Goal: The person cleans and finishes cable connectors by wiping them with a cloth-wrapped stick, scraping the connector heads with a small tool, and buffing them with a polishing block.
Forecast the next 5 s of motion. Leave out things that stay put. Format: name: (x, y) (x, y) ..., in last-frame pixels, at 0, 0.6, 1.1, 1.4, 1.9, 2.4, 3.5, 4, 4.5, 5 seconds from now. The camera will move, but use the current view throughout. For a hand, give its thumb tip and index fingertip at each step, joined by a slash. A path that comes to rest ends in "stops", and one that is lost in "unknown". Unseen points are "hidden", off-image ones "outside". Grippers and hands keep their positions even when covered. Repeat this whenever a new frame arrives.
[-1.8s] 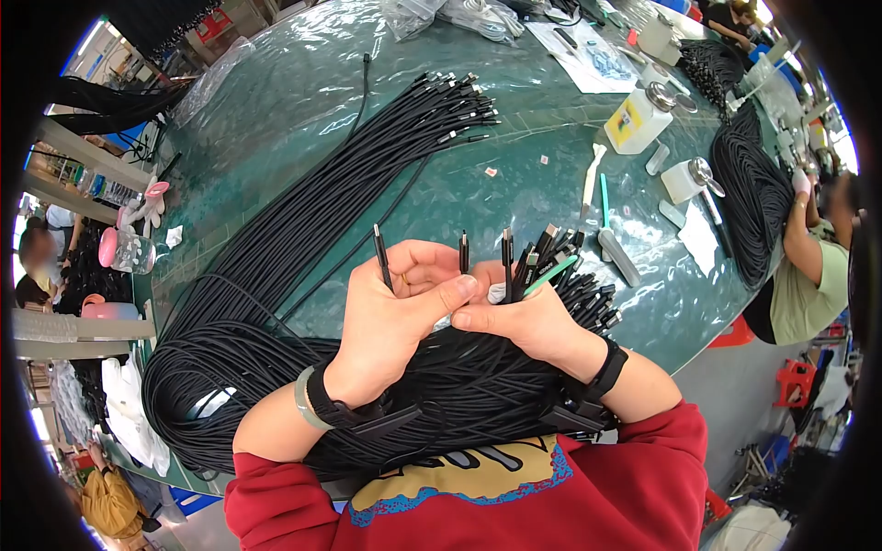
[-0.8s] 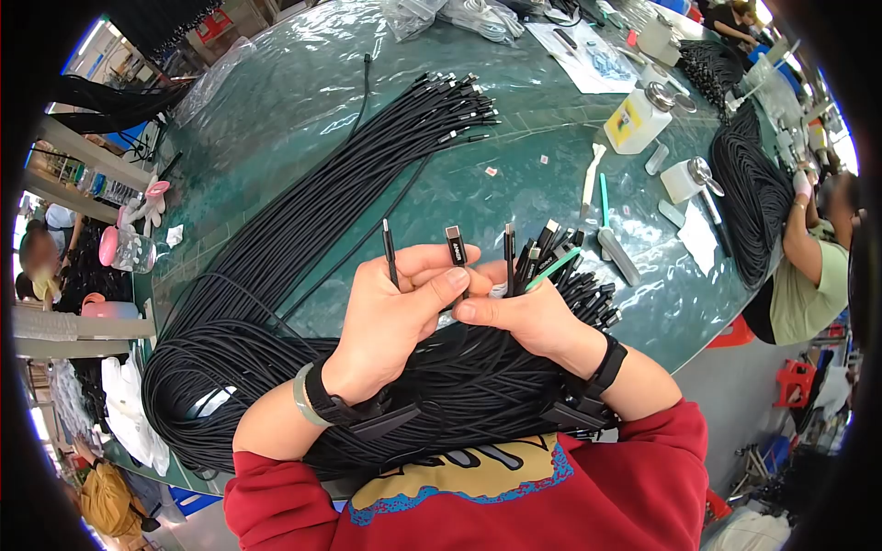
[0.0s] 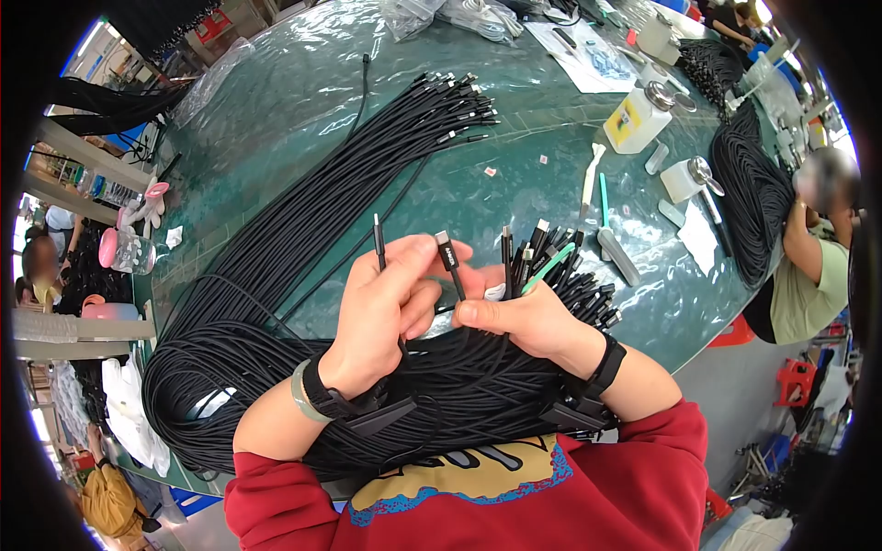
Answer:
small bunch of black cables: (526, 262) (530, 260) (527, 256) (528, 268) (488, 232) stops
black cable with USB connector: (448, 255) (446, 249) (437, 242) (461, 260) (499, 288) (500, 286) (493, 295) (495, 294) (501, 286) (501, 288)
black cable with USB connector: (379, 238) (375, 239) (380, 239) (452, 287) (468, 284) (462, 280) stops
green cloth-wrapped stick: (547, 269) (549, 267) (548, 262) (516, 315) (625, 232) (608, 219) (567, 267) (568, 271) (597, 252) (576, 263)
teal cloth-wrapped stick: (605, 209) (605, 209) (605, 209) (605, 209) (605, 209) (605, 209) (534, 203) (540, 203) (560, 192) (553, 193)
grey polishing block: (619, 256) (619, 256) (619, 256) (619, 256) (613, 247) (614, 237) (668, 254) stops
left hand: (422, 232)/(458, 262) (458, 268)/(445, 252) (457, 267)/(460, 259) (494, 343)/(495, 334) (503, 312)/(515, 296) (496, 311)/(512, 283) (489, 305)/(502, 286) (491, 301)/(502, 289) (496, 309)/(511, 290) (497, 312)/(512, 292)
right hand: (462, 312)/(460, 301) (462, 303)/(449, 299) (468, 287)/(460, 291) (499, 269)/(489, 276) (623, 260)/(636, 242) (612, 248)/(623, 231) (516, 267)/(530, 260) (510, 274)/(523, 270) (525, 259)/(532, 258) (526, 266)/(533, 265)

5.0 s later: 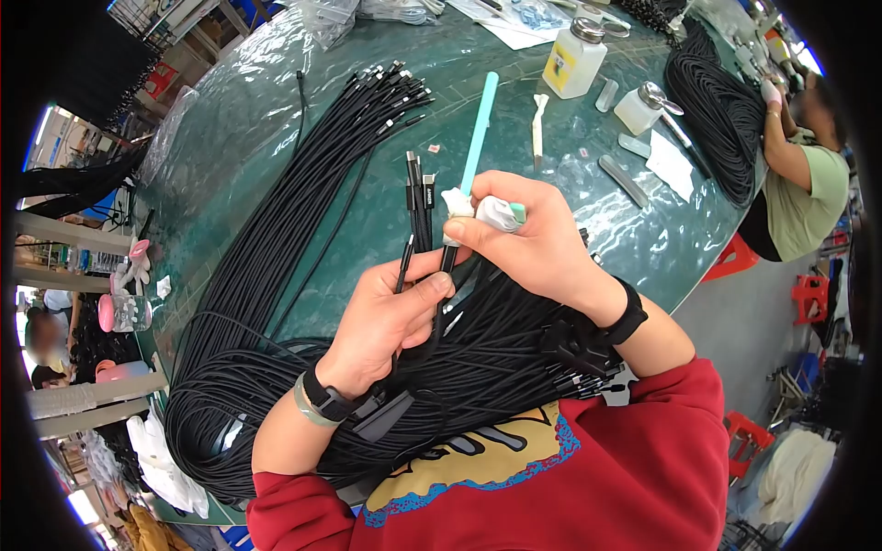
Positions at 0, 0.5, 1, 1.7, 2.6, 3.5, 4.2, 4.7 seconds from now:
black cable with USB connector: (407, 256) (401, 251) (374, 249) (378, 253) (385, 258) (401, 258) (403, 248) (405, 248)
green cloth-wrapped stick: (515, 212) (556, 203) (550, 245) (506, 278) (523, 231) (560, 220) (561, 221) (554, 235)
teal cloth-wrapped stick: (475, 149) (511, 140) (506, 162) (476, 175) (486, 159) (518, 148) (520, 153) (514, 156)
left hand: (447, 280)/(464, 259) (443, 274)/(462, 265) (443, 276)/(442, 268) (447, 277)/(443, 270) (448, 278)/(447, 271) (452, 275)/(459, 263) (428, 255)/(448, 285) (431, 257)/(445, 291)
right hand: (462, 228)/(471, 224) (477, 216)/(492, 211) (465, 239)/(479, 228) (454, 240)/(469, 220) (457, 239)/(468, 224) (476, 224)/(481, 205) (467, 237)/(470, 212) (463, 240)/(463, 210)

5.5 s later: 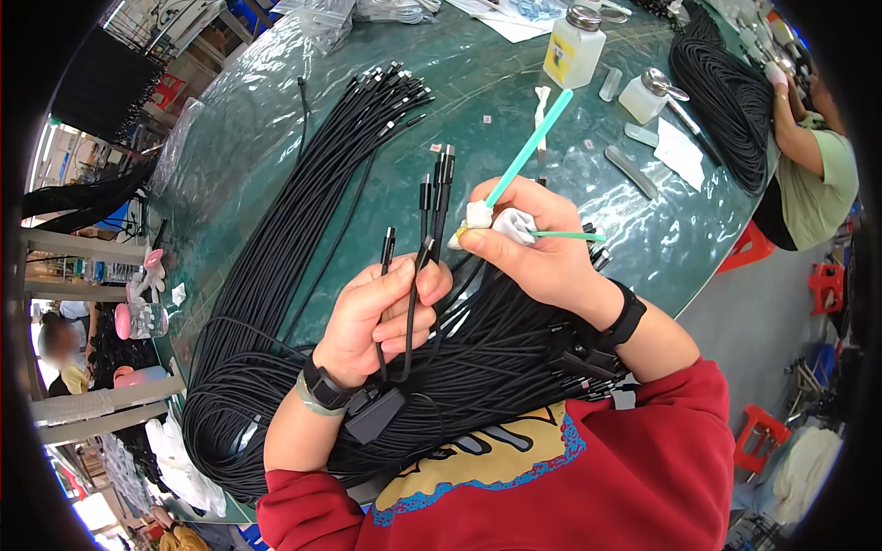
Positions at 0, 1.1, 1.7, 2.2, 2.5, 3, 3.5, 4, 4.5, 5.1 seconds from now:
small bunch of black cables: (437, 200) (437, 200) (452, 208) (433, 231) (450, 223) (453, 227) (457, 218) (451, 222) (462, 210) (399, 211)
black cable with USB connector: (425, 253) (444, 262) (354, 214) hidden hidden hidden hidden hidden hidden hidden
black cable with USB connector: (387, 248) (397, 265) (317, 238) (358, 237) (378, 231) (382, 239) (388, 234) (396, 238) (378, 236) (434, 263)
green cloth-wrapped stick: (562, 236) (589, 148) (478, 183) (456, 231) (476, 217) (483, 218) (483, 212) (472, 217) (483, 212) (570, 148)
teal cloth-wrapped stick: (520, 160) (577, 151) (597, 159) (597, 159) (597, 159) (597, 159) (597, 159) (597, 159) (597, 159) (582, 141)
left hand: (409, 255)/(427, 291) (437, 272)/(466, 279) (351, 230)/(390, 220) (367, 229)/(418, 215) (367, 244)/(398, 223) (388, 257)/(397, 235) (401, 255)/(396, 219) (399, 260)/(394, 228) (391, 259)/(390, 256) (441, 287)/(456, 271)
right hand: (466, 242)/(469, 210) (579, 168)/(591, 162) (405, 230)/(405, 236) (386, 289)/(386, 284) (403, 287)/(397, 281) (405, 293)/(398, 289) (406, 276)/(400, 284) (397, 286)/(419, 280) (409, 278)/(411, 276) (570, 168)/(589, 159)

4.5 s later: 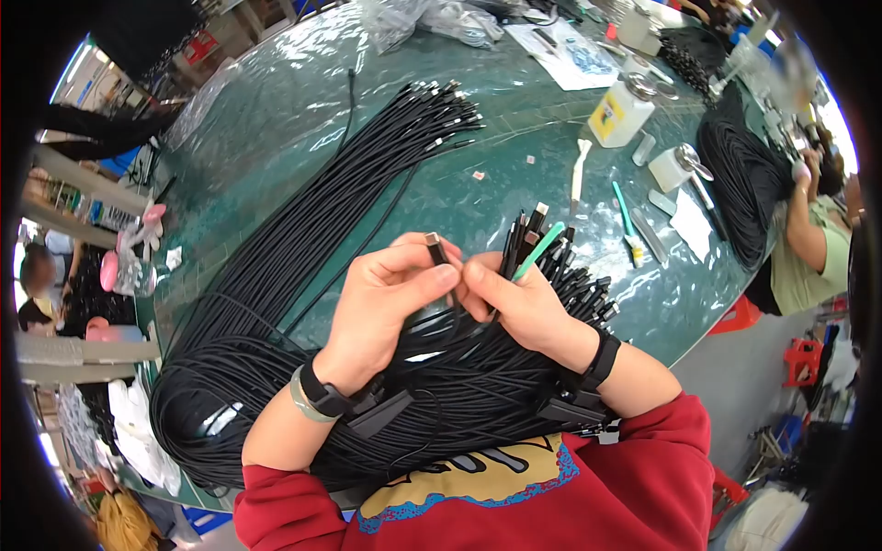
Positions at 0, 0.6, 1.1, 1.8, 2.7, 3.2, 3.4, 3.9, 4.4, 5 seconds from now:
small bunch of black cables: (524, 248) (475, 237) stops
black cable with USB connector: (438, 253) (485, 290) (489, 286) (483, 297) (487, 286) (482, 281) (476, 302) (485, 285) stops
green cloth-wrapped stick: (537, 252) (614, 209) (665, 221) (543, 265) (569, 255) (603, 250) (551, 300) (581, 253) (579, 269) (582, 258)
teal cloth-wrapped stick: (627, 220) (623, 203) (617, 183) (515, 204) (542, 191) (572, 188) (526, 214) (561, 184) (550, 191) (563, 184)
left hand: (448, 279)/(446, 276) (489, 314)/(501, 302) (486, 307)/(506, 282) (479, 299)/(497, 285) (480, 304)/(501, 287) (482, 309)/(488, 295) (481, 307)/(479, 298) stops
right hand: (457, 300)/(455, 298) (611, 227)/(626, 221) (602, 255)/(608, 244) (497, 269)/(503, 255) (514, 261)/(517, 255) (524, 255)/(531, 242) (493, 283)/(504, 265) (507, 252)/(516, 235) (502, 262)/(513, 245) (505, 258)/(516, 238)

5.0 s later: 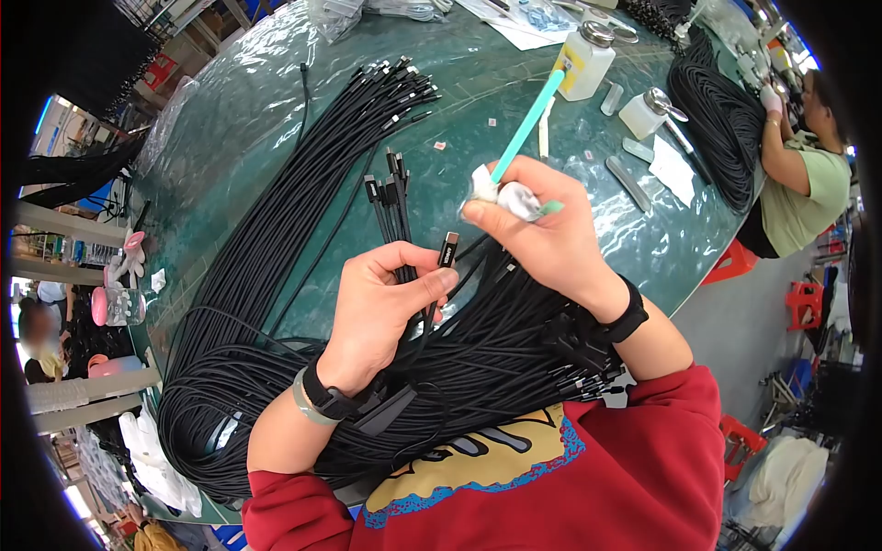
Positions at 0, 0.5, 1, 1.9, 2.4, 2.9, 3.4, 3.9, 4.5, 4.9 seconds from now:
small bunch of black cables: (390, 202) (390, 202) (390, 202) (479, 230) (511, 326) (504, 260) (472, 225) (454, 224) (435, 227) (430, 228)
black cable with USB connector: (448, 252) (446, 263) (448, 240) (486, 277) hidden hidden hidden hidden hidden hidden
green cloth-wrapped stick: (547, 209) (530, 248) (558, 228) (597, 162) (524, 237) (619, 137) (683, 20) outside outside (590, 119)
teal cloth-wrapped stick: (520, 138) (484, 163) (521, 150) (568, 158) (585, 161) stops
left hand: (449, 275)/(442, 266) (446, 268)/(450, 262) (438, 254)/(459, 271) (475, 299)/(489, 279) (522, 354)/(529, 347) (535, 276)/(544, 295) (500, 225)/(511, 243) (481, 224)/(502, 240) (473, 224)/(491, 230) (469, 228)/(486, 228)
right hand: (464, 221)/(474, 198) (457, 252)/(458, 224) (468, 231)/(474, 207) (556, 185)/(551, 164) (475, 276)/(476, 279) (586, 125)/(550, 141) (657, 26)/(654, 36) (616, 17)/(621, 18) (617, 14)/(622, 13) (544, 165)/(533, 148)

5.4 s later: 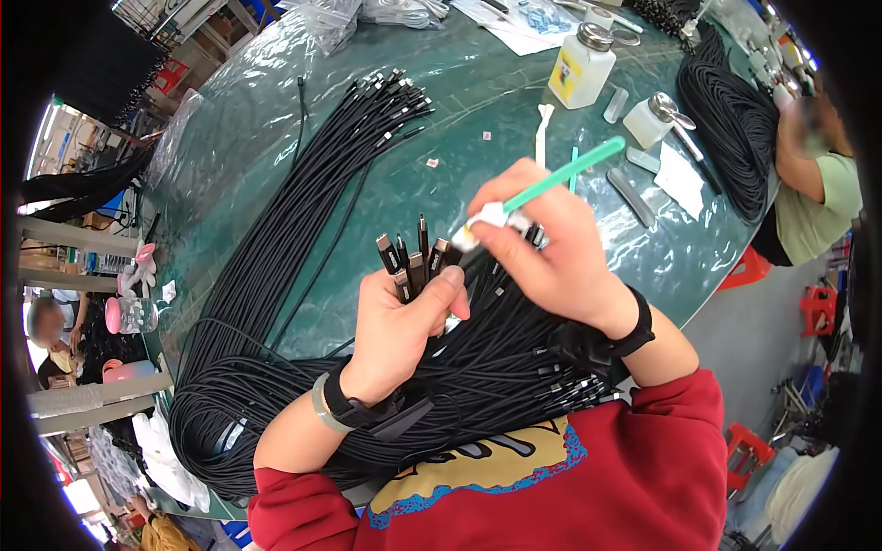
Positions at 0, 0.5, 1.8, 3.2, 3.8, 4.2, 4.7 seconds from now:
small bunch of black cables: (415, 267) (419, 267) (416, 250) (407, 246) (413, 251) (434, 261) (417, 252)
green cloth-wrapped stick: (543, 186) (545, 168) (551, 187) (551, 211) (569, 167) (589, 152) (578, 153)
left hand: (454, 270)/(464, 284) (459, 268)/(472, 259) (442, 251)/(474, 275) (428, 249)/(450, 275) (456, 257)/(473, 266) (468, 259)/(474, 239) (451, 258)/(475, 239)
right hand: (486, 223)/(485, 206) (491, 217)/(491, 201) (490, 227)/(485, 212) (488, 238)/(487, 226) (508, 207)/(507, 195) (538, 188)/(534, 175) (534, 190)/(523, 179)

